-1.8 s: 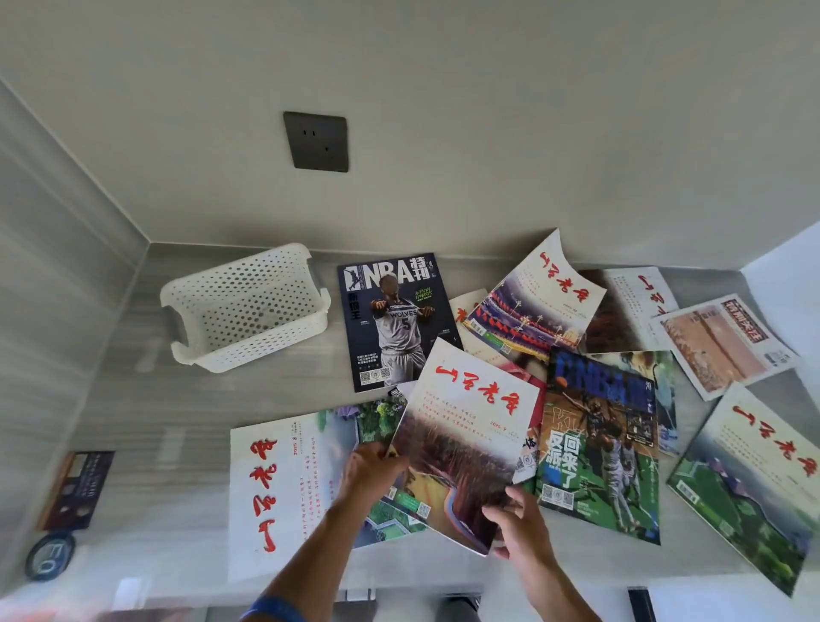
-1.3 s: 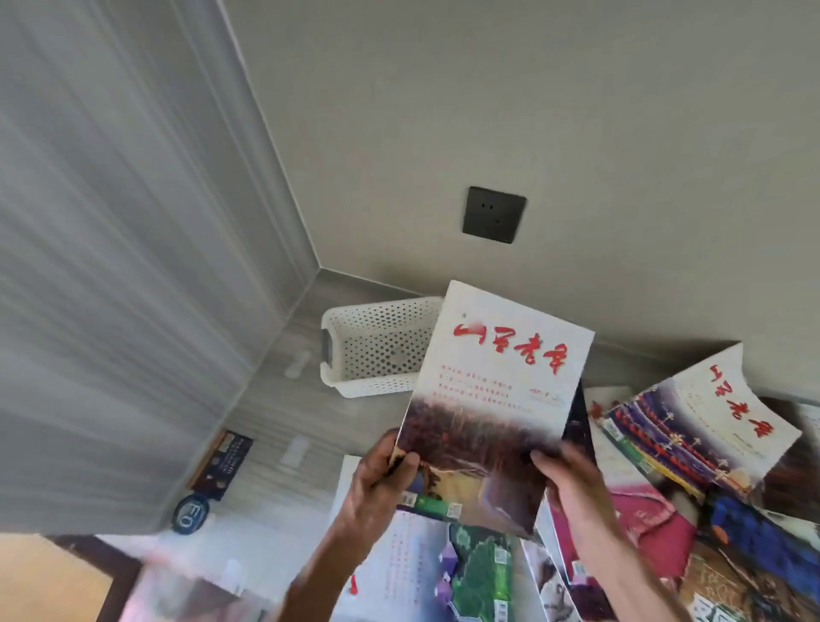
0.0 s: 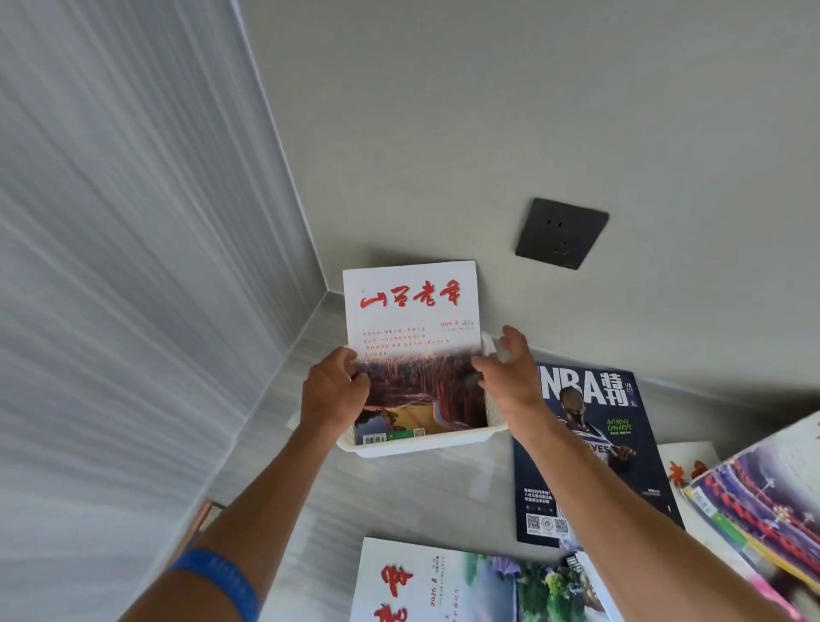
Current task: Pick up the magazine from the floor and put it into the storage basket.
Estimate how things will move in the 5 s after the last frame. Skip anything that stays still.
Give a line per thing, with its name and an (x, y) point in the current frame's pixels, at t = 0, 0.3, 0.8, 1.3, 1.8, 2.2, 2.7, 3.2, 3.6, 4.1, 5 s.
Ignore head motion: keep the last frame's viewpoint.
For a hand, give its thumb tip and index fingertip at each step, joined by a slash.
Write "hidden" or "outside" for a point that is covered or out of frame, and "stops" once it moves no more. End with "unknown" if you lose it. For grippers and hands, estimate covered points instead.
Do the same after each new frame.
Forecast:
white magazine with green landscape cover: (468, 587) (468, 587) outside (449, 452) (418, 338) (413, 358) (411, 359) (411, 359) (411, 359) (411, 359) hidden
navy NBA magazine with Wolves player: (592, 442) (592, 442) (592, 442) (592, 442) (592, 442) (592, 442) (586, 454) (625, 495) (542, 436) (401, 309) (456, 358)
left hand: (364, 373)/(360, 358) (357, 543)/(347, 519) outside (357, 445)/(331, 412) (350, 373)/(360, 358) (349, 400)/(339, 390) (538, 534)/(536, 525) (568, 518)/(571, 491) (485, 510)/(483, 468) (343, 381)/(341, 368) (386, 418)/(393, 383)
right hand: (475, 360)/(492, 329) (504, 513)/(498, 486) outside/(491, 611) (530, 444)/(517, 427) (466, 342)/(464, 324) (472, 390)/(465, 356) (645, 525)/(664, 498) (684, 525)/(684, 547) (597, 441)/(592, 423) (480, 314)/(470, 309) (525, 387)/(545, 356)

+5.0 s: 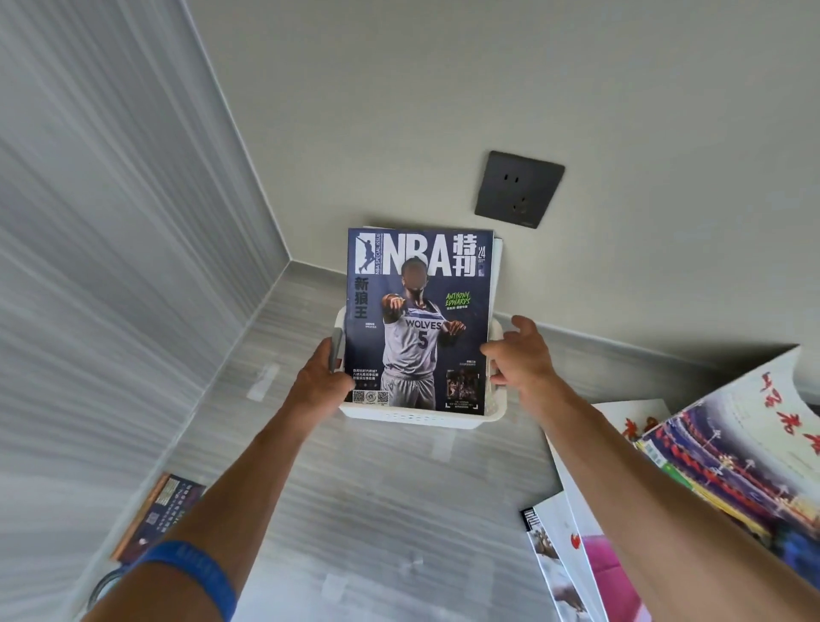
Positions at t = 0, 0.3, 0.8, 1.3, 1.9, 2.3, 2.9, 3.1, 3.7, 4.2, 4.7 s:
white magazine with pink landscape cover: (615, 526) (615, 526) (630, 516) (640, 513) (464, 315) (419, 290) (419, 317) (419, 317) (419, 317) (419, 317) hidden
white magazine with purple night street cover: (743, 455) (743, 455) (743, 455) (743, 455) (743, 455) (743, 455) (743, 455) (719, 448) (645, 486) (465, 271) (422, 314)
left hand: (346, 384)/(354, 350) (420, 459)/(411, 417) (609, 555)/(587, 534) (617, 561)/(629, 528) (395, 379)/(395, 341) (352, 328)/(358, 307) (559, 495)/(573, 464) (618, 522)/(618, 482) (593, 495)/(608, 480) (383, 322)/(394, 293) (355, 343)/(353, 330)
right hand: (485, 350)/(507, 319) (538, 441)/(540, 410) (628, 611)/(631, 548) (681, 590)/(681, 530) (548, 351)/(551, 350) (486, 328)/(475, 331) (658, 497)/(671, 453) (664, 558)/(677, 500) (689, 553)/(701, 503) (552, 302)/(547, 295) (488, 331)/(480, 319)

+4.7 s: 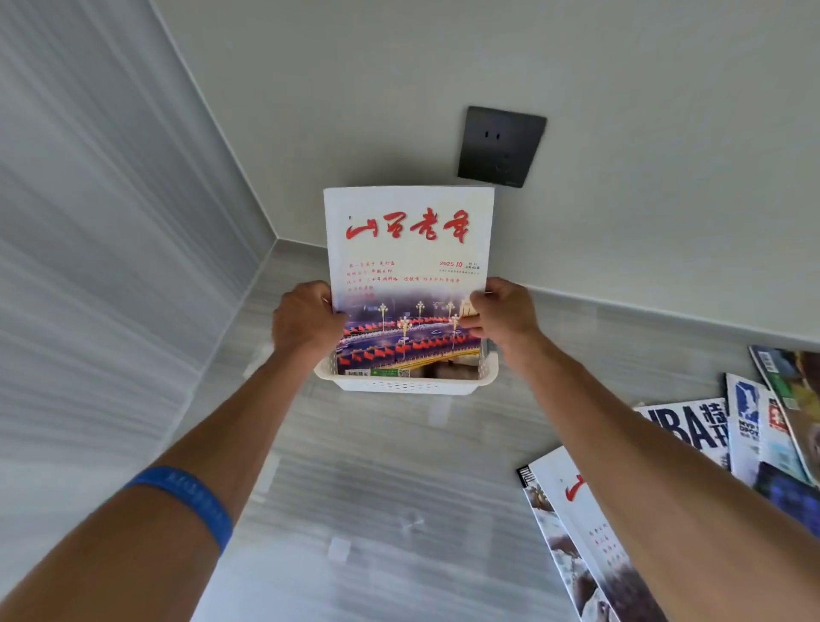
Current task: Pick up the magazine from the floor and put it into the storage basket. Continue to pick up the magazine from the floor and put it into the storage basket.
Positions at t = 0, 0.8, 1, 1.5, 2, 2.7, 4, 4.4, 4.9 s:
NBA magazine with blue title and green court: outside outside outside outside (698, 572) (483, 294) (411, 283) stops
white NBA magazine with large 3: (692, 430) (692, 430) (692, 430) (692, 430) (692, 430) (692, 430) (692, 430) (726, 514) (758, 526)
left hand: (344, 317)/(341, 304) (627, 544)/(621, 498) (738, 607)/(728, 565) outside/(794, 583) (687, 585)/(684, 528) (387, 317)/(393, 282) (487, 444)/(484, 403) (646, 540)/(643, 511) (702, 555)/(672, 489)
right hand: (477, 297)/(468, 285) (732, 554)/(739, 523) (751, 597)/outside (815, 609)/outside (750, 572)/(757, 543) (562, 305)/(561, 293) (572, 455)/(573, 434) (722, 574)/(717, 545) (729, 571)/(713, 560)

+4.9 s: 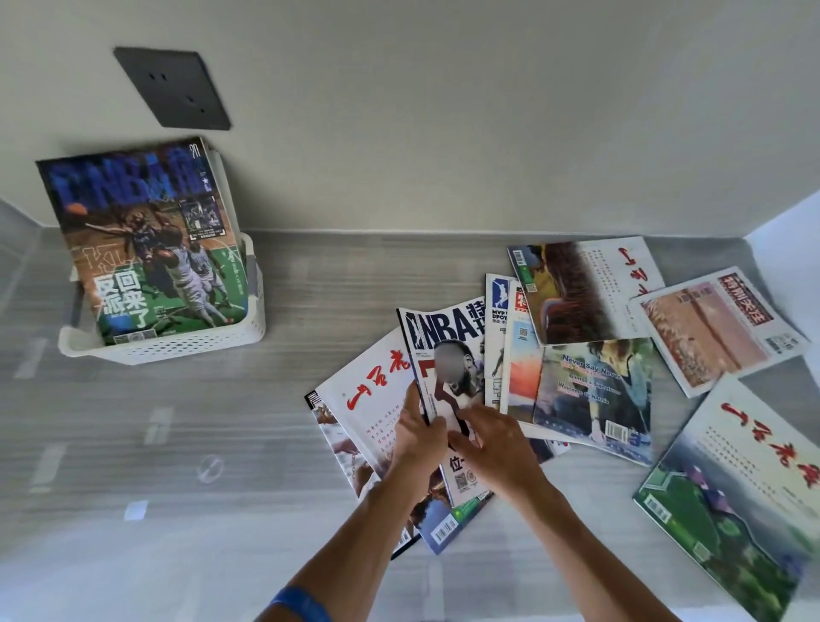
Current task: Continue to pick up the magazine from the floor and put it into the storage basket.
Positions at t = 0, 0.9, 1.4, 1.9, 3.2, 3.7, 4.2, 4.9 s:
white NBA magazine with large 3: (455, 385) (290, 347) (108, 194) (153, 243) (206, 212) (194, 204) (187, 196) (187, 196)
white magazine with autumn forest cover: (378, 417) (378, 417) (378, 417) (378, 417) (378, 417) (378, 417) (402, 429) (409, 415)
left hand: (439, 420)/(424, 377) (216, 391)/(210, 353) (2, 254)/(8, 214) (61, 278)/(69, 263) (102, 210)/(94, 159) (138, 254)/(107, 212) (333, 470)/(354, 462) (367, 431)/(369, 378)
right hand: (450, 426)/(450, 422) (350, 340)/(342, 332) (187, 209)/(172, 199) (224, 244)/(195, 233) (255, 210)/(246, 172) (257, 240)/(282, 208) (401, 426)/(402, 397) (404, 417)/(412, 384)

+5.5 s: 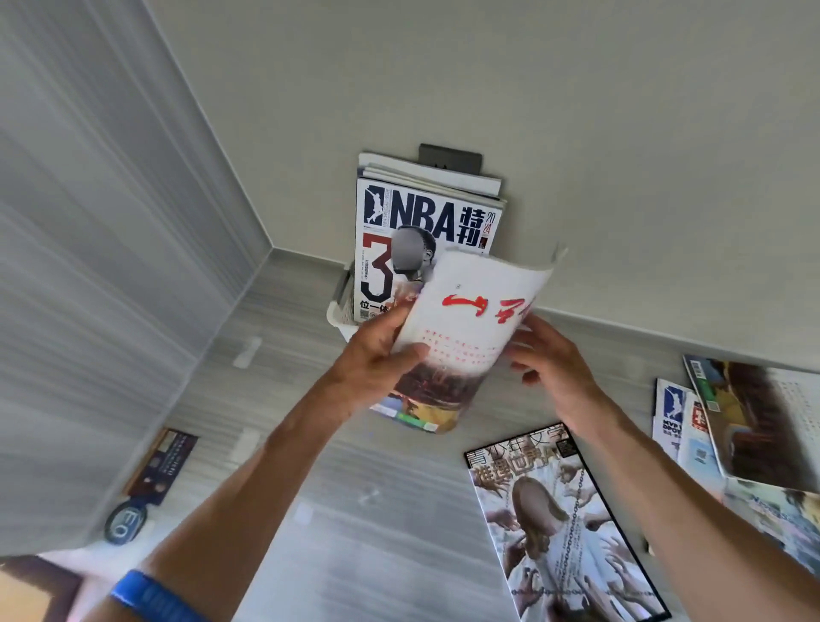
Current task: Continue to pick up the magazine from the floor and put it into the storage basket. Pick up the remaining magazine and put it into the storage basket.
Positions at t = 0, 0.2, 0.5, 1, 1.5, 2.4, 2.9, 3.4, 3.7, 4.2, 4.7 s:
white magazine with autumn forest cover: (461, 340) (431, 273) (418, 224) (407, 270) (435, 206) stops
black-edged magazine with woman surrounded by hands: (557, 532) (557, 532) (557, 532) (557, 532) (557, 532) (525, 483) (426, 259) (408, 276) stops
left hand: (421, 345)/(437, 305) (357, 260)/(360, 245) (337, 213)/(348, 207) (344, 246)/(343, 236) (444, 443)/(445, 419) (482, 463)/(484, 458) (365, 262)/(375, 232) (381, 269)/(372, 261) (396, 288)/(375, 267) (620, 482)/(607, 448) (642, 494)/(647, 472)
right hand: (506, 350)/(507, 329) (500, 290)/(500, 286) (485, 238)/(485, 235) (461, 271)/(463, 261) (526, 433)/(530, 411) (560, 468)/(553, 456) (493, 265)/(489, 253) (432, 301)/(436, 269) (442, 323)/(452, 292) (681, 516)/(683, 479) (740, 471)/(752, 465)

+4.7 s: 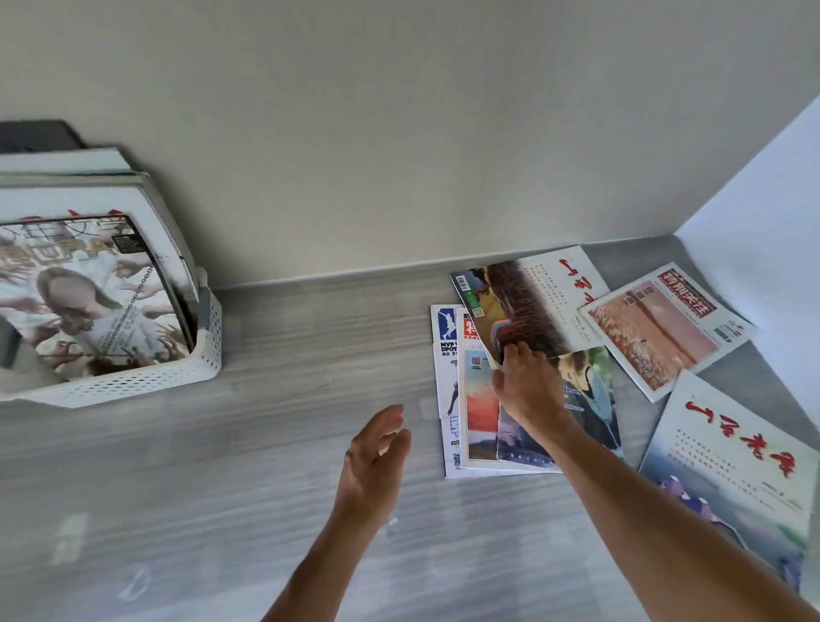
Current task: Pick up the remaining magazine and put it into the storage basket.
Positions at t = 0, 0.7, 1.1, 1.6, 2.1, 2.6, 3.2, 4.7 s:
white magazine with autumn forest cover: (532, 305) (338, 469) (324, 477) (60, 289) (94, 293) (74, 284) stops
magazine with pink title and woman in blue: (577, 410) (577, 410) (577, 410) (577, 410) (577, 410) (577, 410) (561, 399) (15, 280)
left hand: (404, 433)/(407, 408) (298, 482)/(279, 449) (241, 502)/(248, 477) outside outside (158, 412)/(143, 375) (361, 445)/(368, 416) outside
right hand: (501, 364)/(511, 352) (421, 557)/(398, 544) (379, 521)/(375, 483) (144, 319)/(111, 307) (168, 297)/(135, 295) (298, 404)/(303, 374) (501, 426)/(522, 412) (117, 266)/(95, 260)

